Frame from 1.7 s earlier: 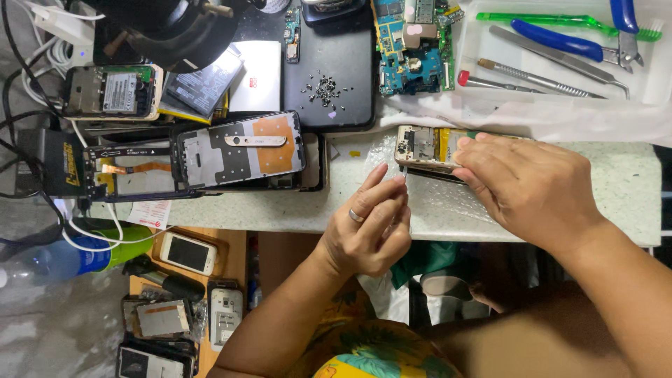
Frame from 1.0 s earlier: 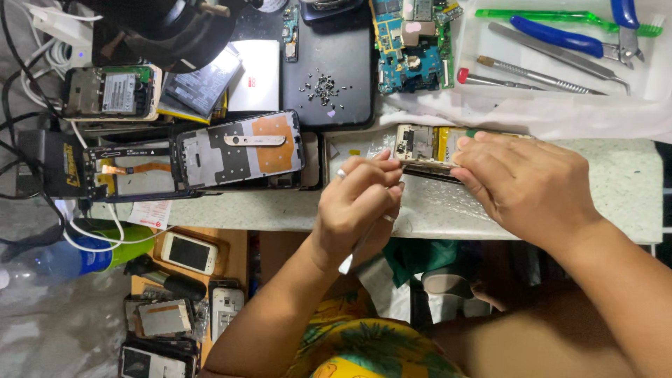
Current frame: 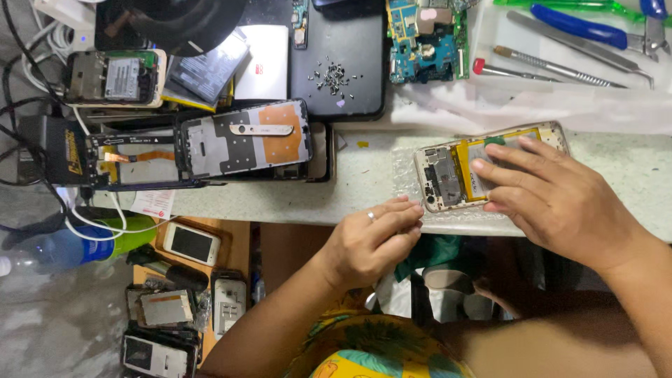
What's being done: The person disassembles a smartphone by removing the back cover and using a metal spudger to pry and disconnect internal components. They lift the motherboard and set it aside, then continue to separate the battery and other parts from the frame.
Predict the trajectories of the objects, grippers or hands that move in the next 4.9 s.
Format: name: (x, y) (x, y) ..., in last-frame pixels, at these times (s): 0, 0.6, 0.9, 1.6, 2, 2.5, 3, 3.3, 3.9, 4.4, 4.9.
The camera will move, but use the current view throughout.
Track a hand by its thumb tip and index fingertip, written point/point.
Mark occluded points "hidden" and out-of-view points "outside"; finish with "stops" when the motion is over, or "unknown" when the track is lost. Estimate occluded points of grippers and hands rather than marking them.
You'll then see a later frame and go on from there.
gold phone housing frame: (491, 166) (495, 168) (494, 168) (494, 168) (512, 163) (504, 140) (234, 171) (199, 165) (225, 152) (231, 141) (232, 144)
metal spudger: (388, 239) (398, 246) (393, 239) (390, 238) (376, 225) (360, 215) (128, 373) (268, 211) (320, 157) (333, 148) (292, 269)
left hand: (410, 237)/(405, 233) (411, 235)/(410, 234) (411, 233)/(410, 230) (419, 232)/(419, 220) (408, 204)/(396, 209) (389, 194)/(386, 190) (211, 245)/(200, 239) (210, 186)/(209, 181) (285, 139)/(269, 131) (295, 138)/(277, 127) (347, 194)/(341, 186)
right hand: (487, 206)/(493, 188) (445, 214)/(462, 202) (442, 212)/(463, 201) (442, 211)/(465, 200) (449, 203)/(470, 191) (451, 202)/(444, 190) (343, 254)/(343, 237) (320, 196)/(324, 163) (343, 168)/(345, 114) (342, 171)/(346, 116) (505, 159)/(497, 149)

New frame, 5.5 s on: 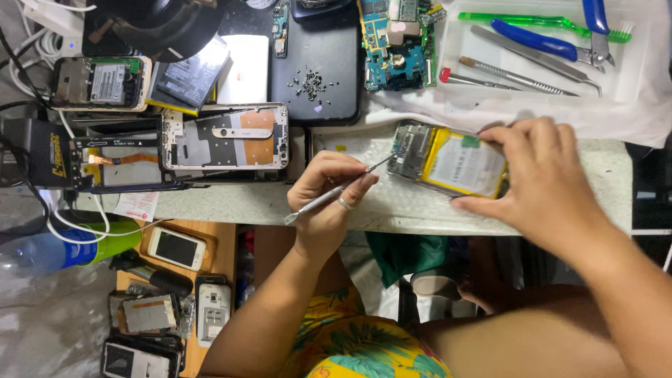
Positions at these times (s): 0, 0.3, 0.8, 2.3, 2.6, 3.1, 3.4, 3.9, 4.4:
opened smartphone with yellow-edged battery: (458, 163) (449, 162) (452, 167) (458, 175) (456, 180) (462, 178) (464, 170) (454, 178) (453, 177)
metal spudger: (340, 190) (332, 205) (355, 196) (361, 188) (542, 56) (520, 49) stops
red-capped precision screwdriver: (480, 83) (480, 83) (480, 83) (480, 83) (485, 71) (494, 51) (500, 37) (341, 166) (391, 165)
left hand: (370, 180)/(362, 174) (381, 189)/(373, 176) (382, 175)/(378, 164) (404, 166)/(398, 148) (519, 49)/(514, 40) (504, 61)/(497, 70) (511, 28)/(504, 25) (348, 165)/(336, 161) (391, 155)/(387, 146)
right hand: (460, 206)/(488, 135) (452, 204)/(478, 130) (444, 204)/(443, 129) (459, 215)/(442, 140) (460, 214)/(449, 150) (467, 218)/(446, 138) (466, 210)/(449, 131) (431, 170)/(430, 129) (415, 165)/(417, 141)

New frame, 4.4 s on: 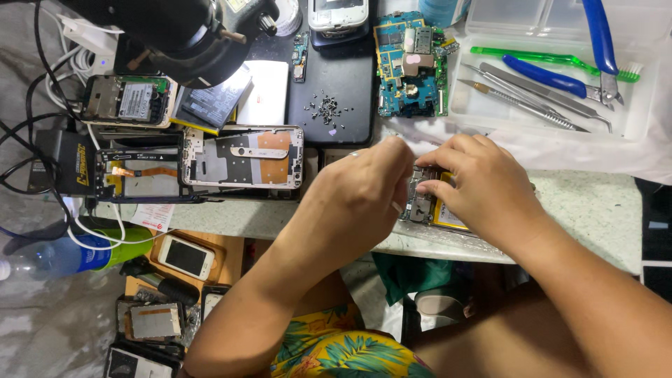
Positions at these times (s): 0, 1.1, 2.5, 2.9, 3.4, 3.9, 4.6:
opened smartphone with yellow-edged battery: (458, 203) (464, 201) (464, 200) (461, 201) (470, 198) (469, 197) (474, 203)
red-capped precision screwdriver: (399, 189) (412, 178) (432, 156) (434, 158) (446, 158) stops
left hand: (399, 181)/(396, 172) (421, 163)/(414, 149) (441, 165)/(452, 130) (434, 173)/(449, 132) (444, 159)/(459, 134) (441, 155)/(448, 139) (458, 156)/(446, 136)
right hand: (421, 189)/(424, 167) (423, 190)/(427, 170) (426, 189)/(429, 165) (423, 190)/(430, 165) (429, 185)/(436, 162) (436, 176)/(447, 160) (440, 178)/(449, 178)

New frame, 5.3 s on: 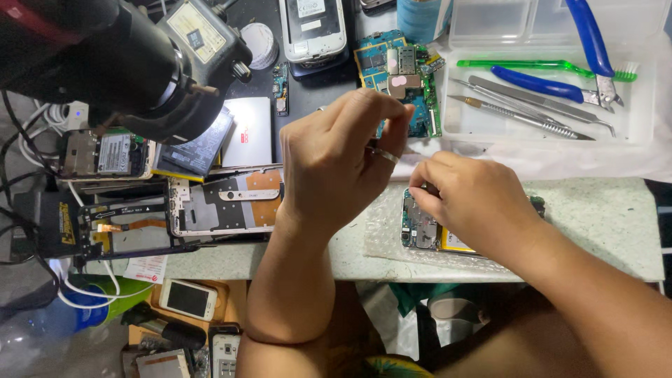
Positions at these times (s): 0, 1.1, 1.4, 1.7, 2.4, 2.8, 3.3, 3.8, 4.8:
opened smartphone with yellow-edged battery: (470, 222) (463, 225) (463, 225) (463, 225) (453, 220) stops
red-capped precision screwdriver: (382, 153) (293, 119) (296, 124) (336, 107) (357, 225) (362, 217) (371, 229) (368, 227) (339, 222)
left hand: (402, 113)/(394, 113) (250, 97)/(238, 117) (260, 98)/(240, 119) (328, 95)/(295, 99) (376, 225)/(364, 216) (380, 221)/(368, 213) (365, 247)/(384, 221) (369, 234)/(378, 212) (338, 238)/(322, 228)
right hand: (412, 194)/(421, 188) (368, 167)/(375, 163) (363, 175)/(347, 162) (428, 195)/(425, 174) (410, 215)/(417, 182) (417, 215)/(416, 181) (414, 214)/(418, 181) (415, 181)/(418, 178) (416, 177)/(419, 175)

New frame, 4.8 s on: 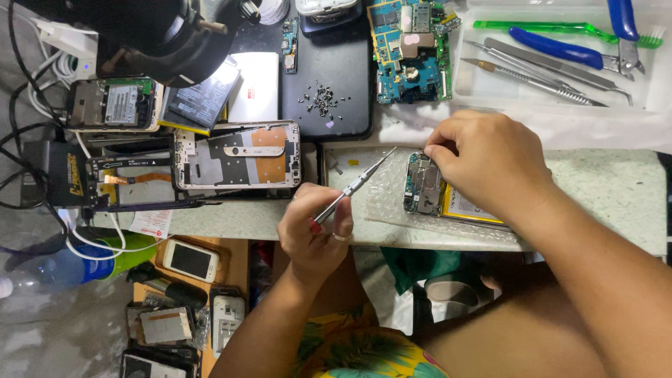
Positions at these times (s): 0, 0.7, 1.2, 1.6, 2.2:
opened smartphone with yellow-edged battery: (471, 192) (453, 213) stops
red-capped precision screwdriver: (352, 189) (366, 210) (374, 219) (366, 211) (388, 182)
bubble wrap sheet: (445, 200) (432, 211) stops
left hand: (349, 205)/(334, 193) (373, 211)/(367, 205) (378, 223)/(377, 215) (370, 214)/(364, 204) (401, 182)/(384, 166)
right hand: (432, 150)/(435, 150) (421, 229)/(450, 151) (414, 230)/(449, 156) (415, 234)/(449, 155) (412, 233)/(414, 167)

